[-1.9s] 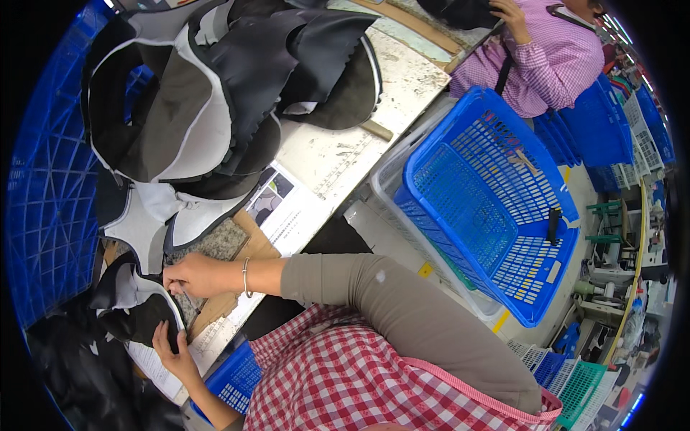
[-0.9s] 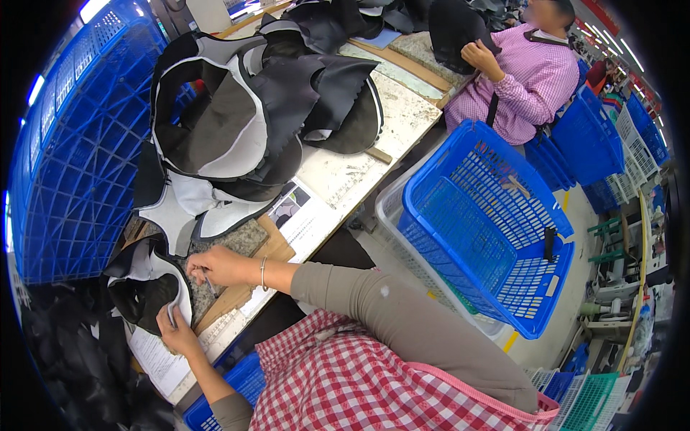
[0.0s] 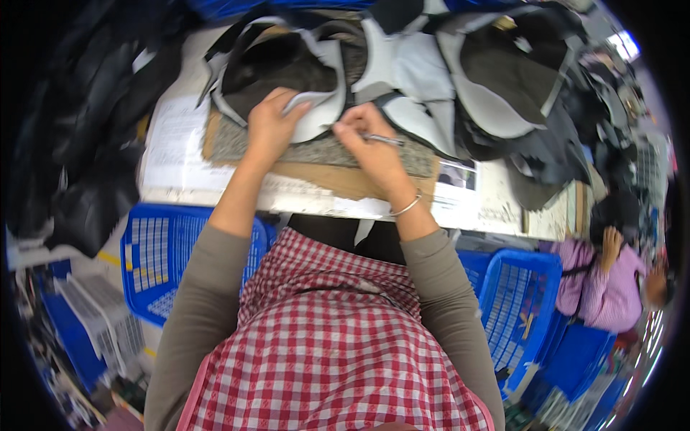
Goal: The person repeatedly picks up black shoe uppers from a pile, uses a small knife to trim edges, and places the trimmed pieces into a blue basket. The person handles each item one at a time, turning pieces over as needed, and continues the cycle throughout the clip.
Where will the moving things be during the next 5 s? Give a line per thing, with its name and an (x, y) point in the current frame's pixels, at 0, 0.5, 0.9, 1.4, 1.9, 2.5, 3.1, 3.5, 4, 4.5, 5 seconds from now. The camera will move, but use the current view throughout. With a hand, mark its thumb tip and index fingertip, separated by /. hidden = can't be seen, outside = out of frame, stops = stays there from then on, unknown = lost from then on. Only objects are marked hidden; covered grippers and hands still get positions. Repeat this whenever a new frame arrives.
silver pen: (375, 138) (366, 126) (364, 128) (393, 133) (402, 182) (404, 183) (364, 185) (340, 165) (374, 130) (359, 132) (349, 138)
black shoe upper with white lining: (280, 75) (274, 81) (276, 83) (285, 77) (258, 68) (325, 56) stops
black shoe upper with white lining: hidden hidden hidden hidden hidden hidden (141, 156) (267, 121) (272, 107) (270, 92) (275, 90)
left hand: (306, 106)/(300, 98) (318, 113)/(314, 103) (316, 115)/(314, 103) (276, 68)/(265, 49) (167, 26)/(161, 15) (144, 124)/(129, 105) (67, 179)/(74, 156) (258, 97)/(246, 73) (319, 146)/(308, 117) (292, 128)/(293, 110) (296, 128)/(296, 112)
right hand: (335, 128)/(344, 123) (336, 113)/(350, 123) (333, 117)/(349, 124) (355, 115)/(364, 124) (376, 161)/(356, 165) (376, 172)/(370, 168) (334, 187)/(338, 150) (313, 150)/(321, 120) (340, 121)/(335, 124) (317, 133)/(330, 134) (313, 137)/(327, 141)

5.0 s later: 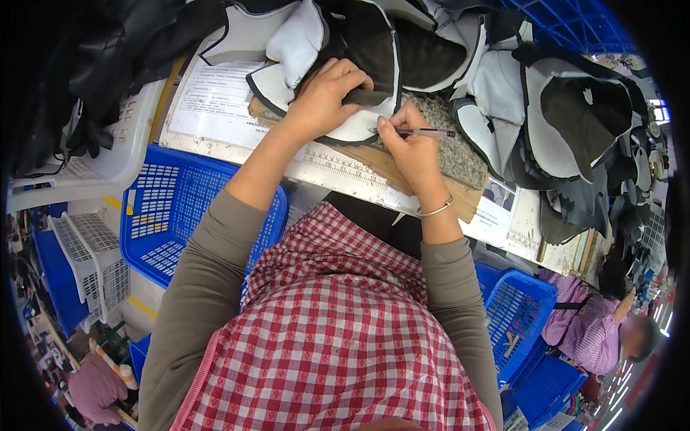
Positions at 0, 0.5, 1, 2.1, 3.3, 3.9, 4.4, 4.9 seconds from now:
silver pen: (415, 131) (443, 134) (424, 133) (449, 114) (411, 103) (405, 119) (402, 120) (424, 147)
black shoe upper with white lining: (340, 59) (326, 66) (248, 31) (305, 48) stops
left hand: (358, 105)/(365, 89) (369, 118)/(381, 77) unknown
right hand: (378, 120)/(391, 128) (408, 119)/(420, 134) (385, 132)/(400, 142) (433, 96)/(414, 68) (392, 80)/(407, 69) (366, 111)/(383, 120) (365, 110)/(382, 120) (384, 132)/(399, 142)

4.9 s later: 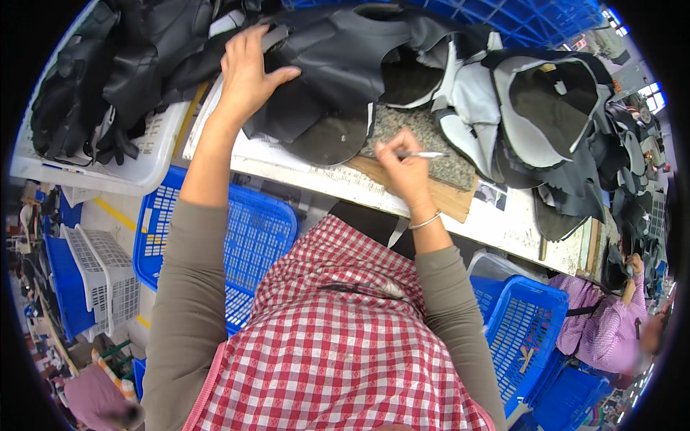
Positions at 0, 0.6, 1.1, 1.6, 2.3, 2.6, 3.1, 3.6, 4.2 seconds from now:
silver pen: (412, 154) (476, 159) (452, 85) (490, 154) (290, 81) (279, 45) (283, 32) (312, 4) outside
black shoe upper with white lining: (323, 86) (422, 11) (400, 23) (402, 58) stops
black shoe upper with white lining: hidden hidden (179, 26) (182, 22) (228, 57) (215, 51) (221, 51) (243, 45) (286, 95)
left hand: (290, 61)/(266, 25) outside (174, 23)/(151, 38) (178, 26)/(166, 39) (215, 47)/(225, 34) (213, 75)/(218, 65) (229, 105)/(221, 100) (232, 119)/(224, 104) (241, 121)/(258, 98)
right hand: (376, 143)/(390, 152) (439, 133)/(447, 132) (426, 64)/(419, 54) (472, 113)/(459, 101) (272, 100)/(281, 39) (265, 45)/(247, 13) (270, 32)/(259, 11) (296, 9)/outside outside

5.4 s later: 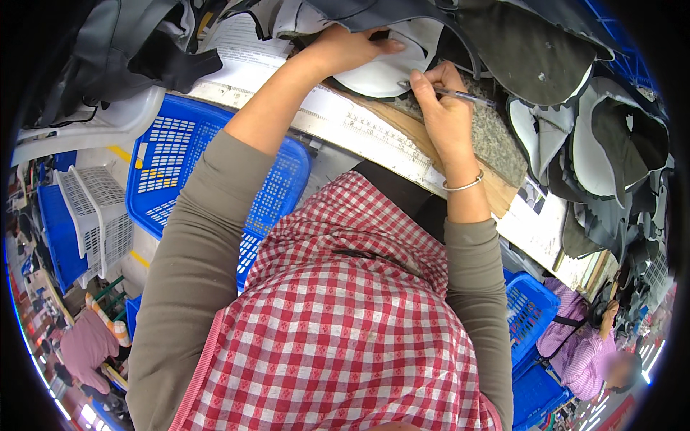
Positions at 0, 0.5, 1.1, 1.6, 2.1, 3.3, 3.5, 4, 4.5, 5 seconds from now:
silver pen: (451, 94) (451, 96) (479, 138) (477, 138) (477, 135) hidden hidden (508, 124) (487, 230) (469, 122)
black shoe upper with white lining: (377, 38) (377, 37) outside outside outside stops
black shoe upper with white lining: (119, 38) (119, 38) (119, 38) (119, 38) (103, 57) outside outside (333, 34) (344, 24) (391, 31)
right hand: (410, 76)/(421, 85) (415, 81)/(425, 94) (450, 111)/(455, 131) (452, 113)/(457, 129) (457, 105)/(439, 114) outside unknown

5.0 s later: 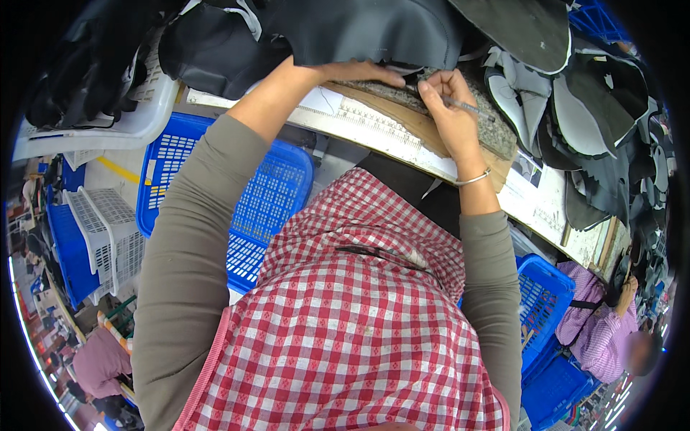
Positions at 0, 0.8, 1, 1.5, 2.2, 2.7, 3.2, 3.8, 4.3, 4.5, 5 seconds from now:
silver pen: (453, 102) (458, 83) (464, 82) (477, 141) (658, 189) (643, 145) (606, 162) (609, 171) (538, 98) (357, 99) (483, 84)
black shoe upper with white lining: (372, 32) (374, 42) (373, 36) (305, 14) (637, 85) (618, 89) (585, 104) (582, 107) (584, 141) stops
black shoe upper with dark lining: (216, 48) (216, 48) (216, 48) (216, 48) (216, 48) (216, 48) (206, 30) (257, 16) (277, 26) (288, 46) (367, 21)
black shoe upper with white lining: hidden hidden hidden hidden hidden hidden hidden hidden (169, 58) (191, 64) (240, 58)
left hand: (381, 40)/(376, 34) (382, 32)/(380, 28) (375, 29)/(382, 26) (238, 29)/outside (641, 91)/(647, 102) (261, 95)/(251, 67) (186, 43)/(179, 36) (187, 29)/(199, 20) (201, 52)/(216, 38) (251, 64)/(252, 41) (227, 72)/(217, 57)
right hand: (418, 82)/(425, 86) (410, 68)/(420, 63) (422, 66)/(428, 68) (454, 125)/(459, 138) unknown

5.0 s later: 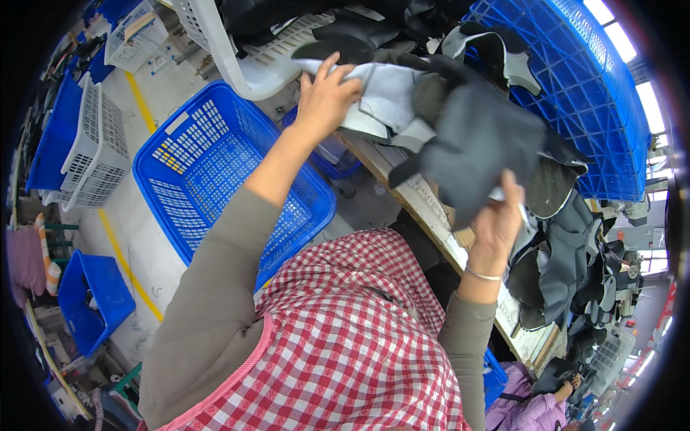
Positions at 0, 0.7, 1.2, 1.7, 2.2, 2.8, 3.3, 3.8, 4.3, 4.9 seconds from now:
silver pen: (522, 211) hidden hidden hidden hidden (579, 311) (467, 181) (484, 180) (486, 181) (580, 283)
black shoe upper with dark lining: (474, 140) (517, 180) (523, 178) (508, 168) (506, 173) (496, 184) (498, 194) (486, 202) (476, 207) (541, 226)
black shoe upper with white lining: (372, 97) (408, 139) (407, 143) (391, 110) (388, 137) (378, 126) (381, 123) (373, 132) (385, 127) (367, 28)
left hand: (354, 99)/(358, 82) (421, 177)/(438, 156) (462, 182)/(477, 164) (431, 156)/(454, 149) (456, 148)/(456, 153) (460, 154)/(453, 155) (454, 162)/(454, 157) (435, 188)/(434, 169) (435, 186)/(442, 182) (366, 23)/(341, 32)
right hand: (507, 177)/(505, 165) (544, 220)/(542, 199) (539, 224)/(539, 209) (532, 205)/(528, 186) (527, 199)/(523, 182) (573, 262)/(588, 241) (458, 164)/(467, 155) (462, 166)/(468, 165) (469, 165)/(474, 167) (586, 247)/(589, 245)

